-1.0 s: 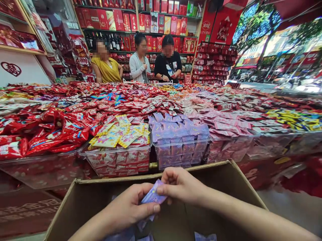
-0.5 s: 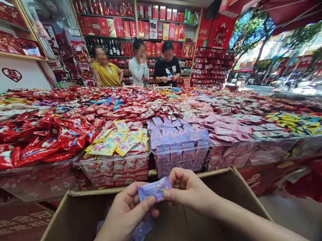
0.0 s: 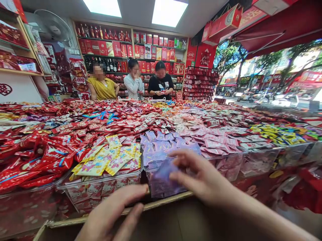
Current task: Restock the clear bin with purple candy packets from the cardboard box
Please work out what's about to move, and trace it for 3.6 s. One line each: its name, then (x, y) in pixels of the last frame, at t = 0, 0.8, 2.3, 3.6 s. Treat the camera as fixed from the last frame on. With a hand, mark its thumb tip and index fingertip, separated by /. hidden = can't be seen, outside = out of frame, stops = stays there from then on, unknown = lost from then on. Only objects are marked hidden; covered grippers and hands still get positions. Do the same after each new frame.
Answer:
purple candy packet: (166, 171) (166, 139) hidden hidden
purple candy packet: hidden hidden outside (166, 174)
right hand: (170, 174)/(165, 160) (169, 140)/(168, 138) outside (178, 161)/(178, 168)

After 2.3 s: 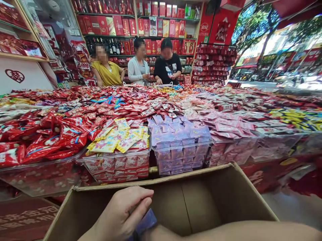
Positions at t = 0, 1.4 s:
purple candy packet: (146, 222) (174, 151)
left hand: (146, 204)/(154, 196) (150, 178)/(156, 159)
right hand: outside (186, 140)/(185, 147)

